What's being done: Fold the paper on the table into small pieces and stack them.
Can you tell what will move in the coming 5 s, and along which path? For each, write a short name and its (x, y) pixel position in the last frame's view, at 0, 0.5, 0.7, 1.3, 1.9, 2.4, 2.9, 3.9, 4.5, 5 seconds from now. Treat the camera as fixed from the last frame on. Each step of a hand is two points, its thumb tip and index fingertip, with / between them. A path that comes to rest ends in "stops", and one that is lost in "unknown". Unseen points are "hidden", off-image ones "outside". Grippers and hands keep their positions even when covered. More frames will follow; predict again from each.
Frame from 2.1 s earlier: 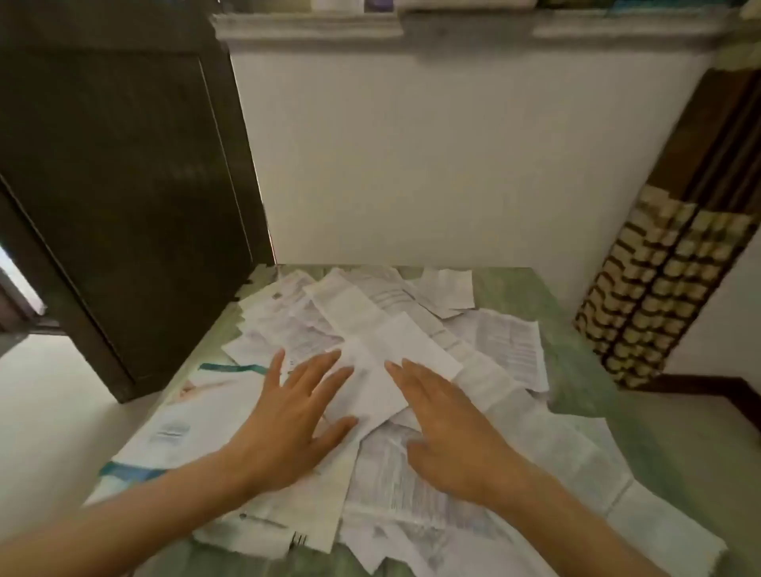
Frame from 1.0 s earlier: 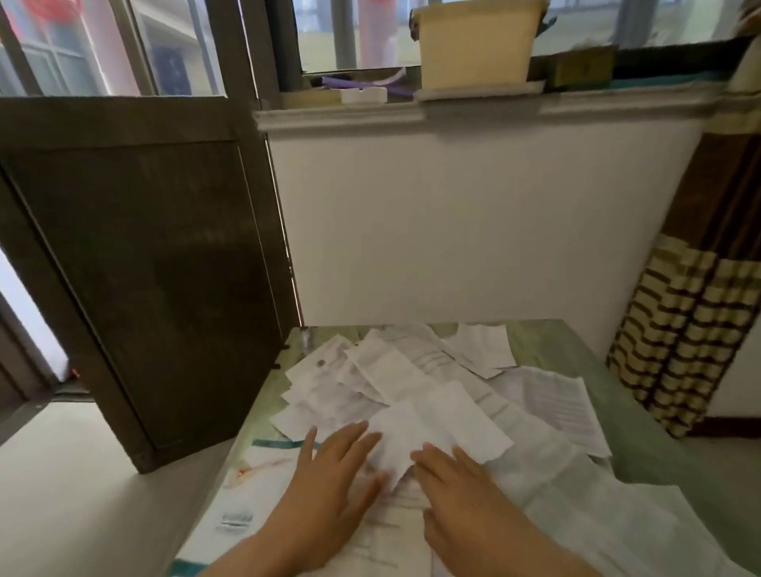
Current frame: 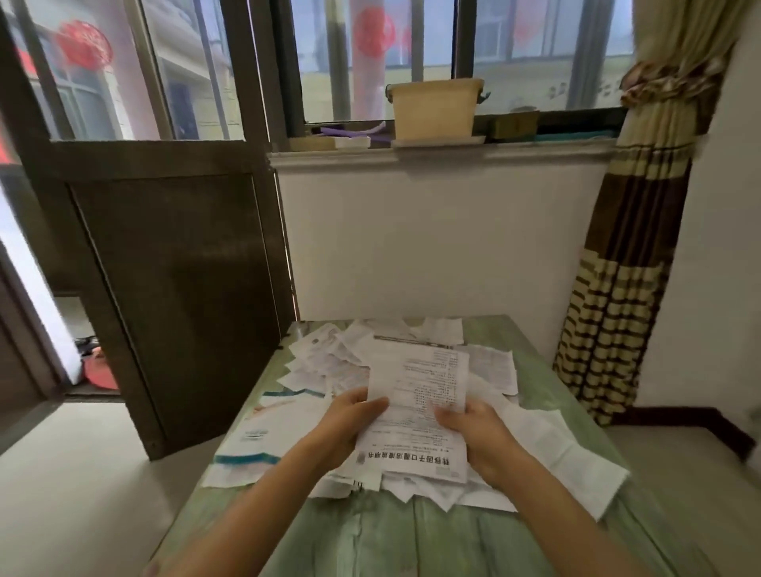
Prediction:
white leaflet with blank back: (416, 410) (408, 424) (396, 432) (421, 457) (407, 454) (424, 454) (553, 386) (534, 383) stops
long densely printed leaflet: (490, 368) (490, 368) (490, 368) (490, 368) (490, 368) (490, 368) (490, 368) (479, 333) (465, 298) (455, 239)
left hand: (385, 408)/(393, 402) (381, 420)/(400, 425) (389, 442)/(400, 427) (383, 441)/(407, 436) (392, 440)/(401, 437) (410, 419)/(420, 429) (506, 421)/(509, 411) (499, 345)/(494, 332) (470, 313)/(464, 288) (422, 214)/(425, 195)
right hand: (429, 412)/(421, 397) (439, 431)/(423, 406) (426, 437)/(414, 425) (439, 441)/(425, 444) (436, 413)/(422, 402) (435, 428)/(442, 439) (578, 399)/(575, 399) (546, 385)/(566, 385) (547, 402)/(545, 387) (544, 404)/(538, 385)

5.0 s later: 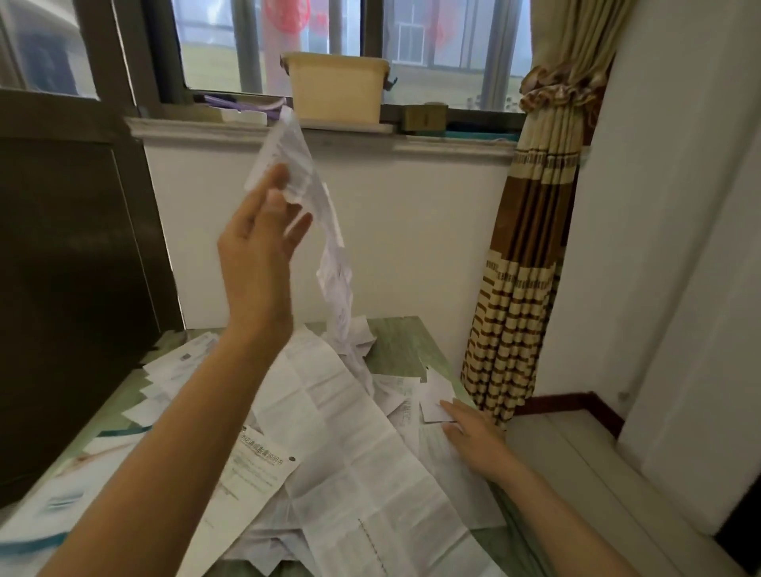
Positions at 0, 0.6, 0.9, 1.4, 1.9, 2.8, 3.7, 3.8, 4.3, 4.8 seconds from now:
long densely printed leaflet: (327, 232) (239, 425) (246, 457) (188, 456) (222, 453) (271, 484) (287, 539) (303, 499) (305, 479) (295, 471)
left hand: (275, 196)/(284, 171) (132, 311)/(187, 312) (147, 345)/(189, 350) (191, 380)/(199, 355) (185, 423)/(199, 414) (208, 408)/(235, 421) (235, 459)/(261, 470) (227, 459)/(262, 459) (251, 459)/(281, 450) (261, 438)/(284, 455)
right hand: (444, 418)/(440, 395) (292, 369)/(283, 361) (287, 392)/(298, 366) (224, 424)/(250, 352) (279, 373)/(292, 367) (331, 437)/(305, 436) (293, 496)/(290, 478) (308, 467)/(305, 447) (314, 452)/(313, 431) (311, 442)/(313, 425)

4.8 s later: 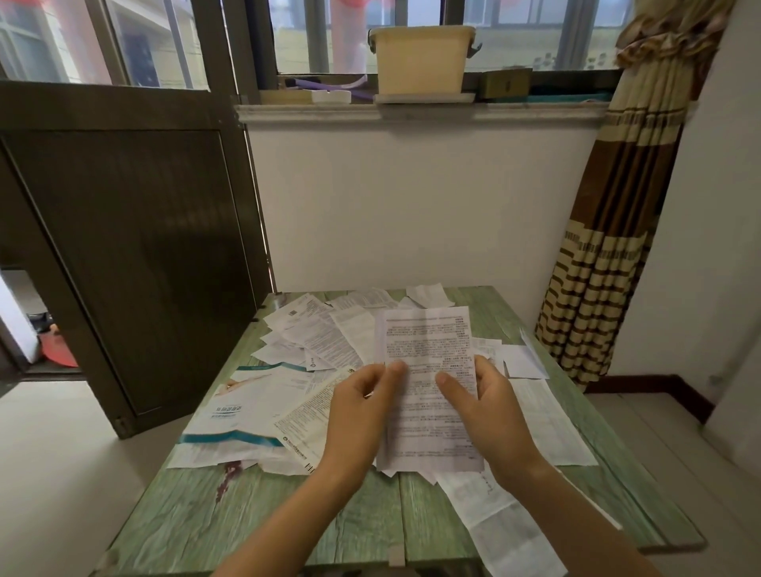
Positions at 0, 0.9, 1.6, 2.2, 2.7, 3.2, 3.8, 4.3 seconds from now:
long densely printed leaflet: (428, 388) (427, 399) (424, 411) (435, 459) (417, 463) (392, 426) (418, 393) (417, 353)
left hand: (399, 361)/(417, 376) (393, 374)/(411, 382) (409, 395)/(417, 391) (409, 367)/(402, 358) (410, 345)/(395, 363) (391, 321)/(377, 335) (343, 315)/(382, 356) (404, 351)/(412, 348)
right hand: (435, 370)/(437, 356) (432, 387)/(431, 367) (452, 367)/(437, 368) (430, 366)/(429, 380) (417, 382)/(429, 406) (477, 408)/(472, 411) (424, 369)/(417, 363) (426, 348)/(422, 341)

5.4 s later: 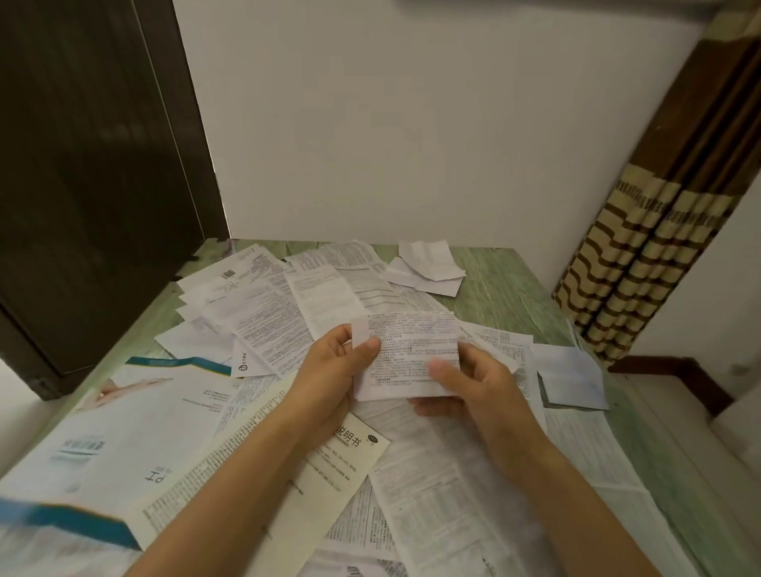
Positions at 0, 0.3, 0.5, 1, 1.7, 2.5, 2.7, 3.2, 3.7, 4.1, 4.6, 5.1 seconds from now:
white leaflet with blank back: (570, 376) (570, 376) (570, 376) (557, 370) (429, 357) (409, 362) (409, 363) (393, 359) (409, 377) (421, 370) (449, 355) (513, 285)
long densely printed leaflet: (405, 356) (414, 374) (419, 405) (415, 371) (391, 402) (448, 334) (451, 340) (386, 371) (424, 435) (425, 414) (457, 399) (506, 313)
left hand: (382, 344)/(390, 329) (408, 356)/(411, 351) (419, 376)/(427, 386) (403, 355)/(422, 358) (402, 363)/(420, 346) (413, 351)/(413, 351) (420, 354)/(415, 350) (399, 342)/(403, 335) (388, 352)/(389, 356) (400, 352)/(406, 333) (432, 330)/(450, 341) (444, 234)/(452, 250)
right hand: (428, 356)/(417, 344) (439, 366)/(440, 332) (438, 378)/(426, 342) (562, 372)/(562, 360) (465, 350)/(462, 315) (424, 353)/(431, 343) (422, 354)/(444, 350) (409, 360)/(402, 372) (428, 362)/(427, 379) (441, 360)/(434, 370) (480, 353)/(475, 356) (538, 295)/(534, 303)

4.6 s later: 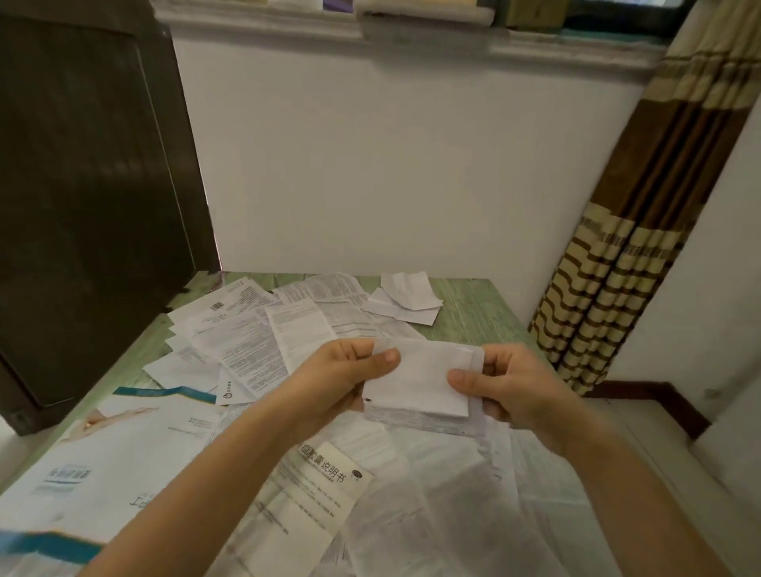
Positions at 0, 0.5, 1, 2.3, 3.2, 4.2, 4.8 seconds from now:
white leaflet with blank back: (419, 378) (483, 313) (474, 316) (478, 311) (486, 317) stops
long densely printed leaflet: (424, 419) (477, 340) (487, 317) (470, 326) (491, 335) stops
small white leaflet with bold title: (410, 290) (410, 290) (410, 290) (423, 279) (409, 415) (488, 340) (431, 407)
small plain white sheet: (397, 310) (397, 310) (397, 310) (423, 282) (414, 450) (403, 471) (403, 471)
left hand: (401, 355)/(418, 365) (417, 268)/(425, 283) (444, 322)/(452, 318) (398, 285)/(403, 284) (402, 447)/(366, 439) (414, 325)/(404, 319) (414, 397)/(431, 375)
right hand: (446, 376)/(442, 379) (505, 323)/(501, 330) (497, 316)/(519, 315) (480, 324)/(485, 295) (454, 402)/(458, 363) (498, 344)/(499, 330) (445, 394)/(444, 379)

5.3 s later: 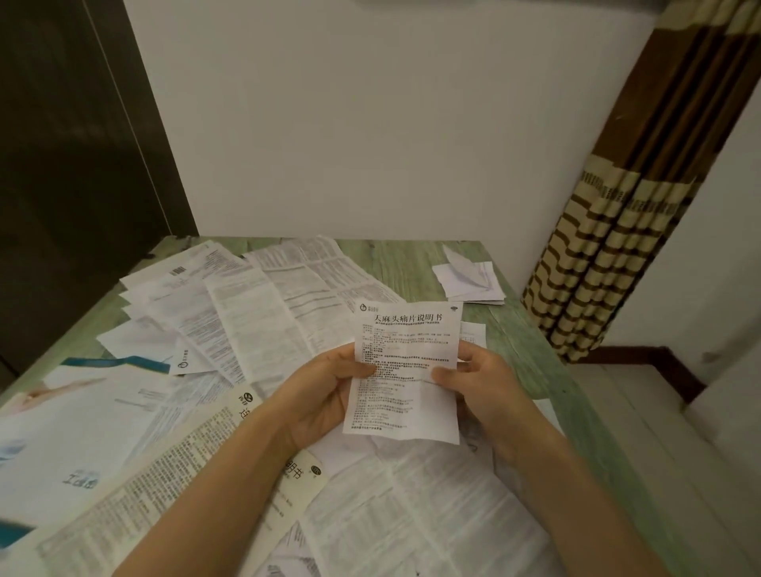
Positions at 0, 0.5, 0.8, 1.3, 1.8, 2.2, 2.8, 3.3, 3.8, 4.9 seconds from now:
small white leaflet with bold title: (405, 371) (402, 394) (415, 380) (415, 368) (427, 389) (426, 423) (394, 398) (405, 412) (402, 358) (397, 364)
left hand: (379, 371)/(405, 350) (382, 367)/(402, 357) (387, 351)/(399, 341) (395, 359)/(404, 355) (402, 371)/(411, 363) (422, 378)/(413, 384) (379, 339)/(367, 361) (371, 340)/(369, 365) (386, 353)/(392, 357) (393, 348)/(398, 344)
right hand: (425, 369)/(416, 348) (431, 383)/(412, 387) (453, 355)/(423, 350) (422, 358)/(431, 337) (438, 354)/(434, 333) (410, 377)/(413, 381) (430, 364)/(436, 373) (404, 366)/(414, 381) (421, 341)/(420, 342) (411, 361)/(415, 356)

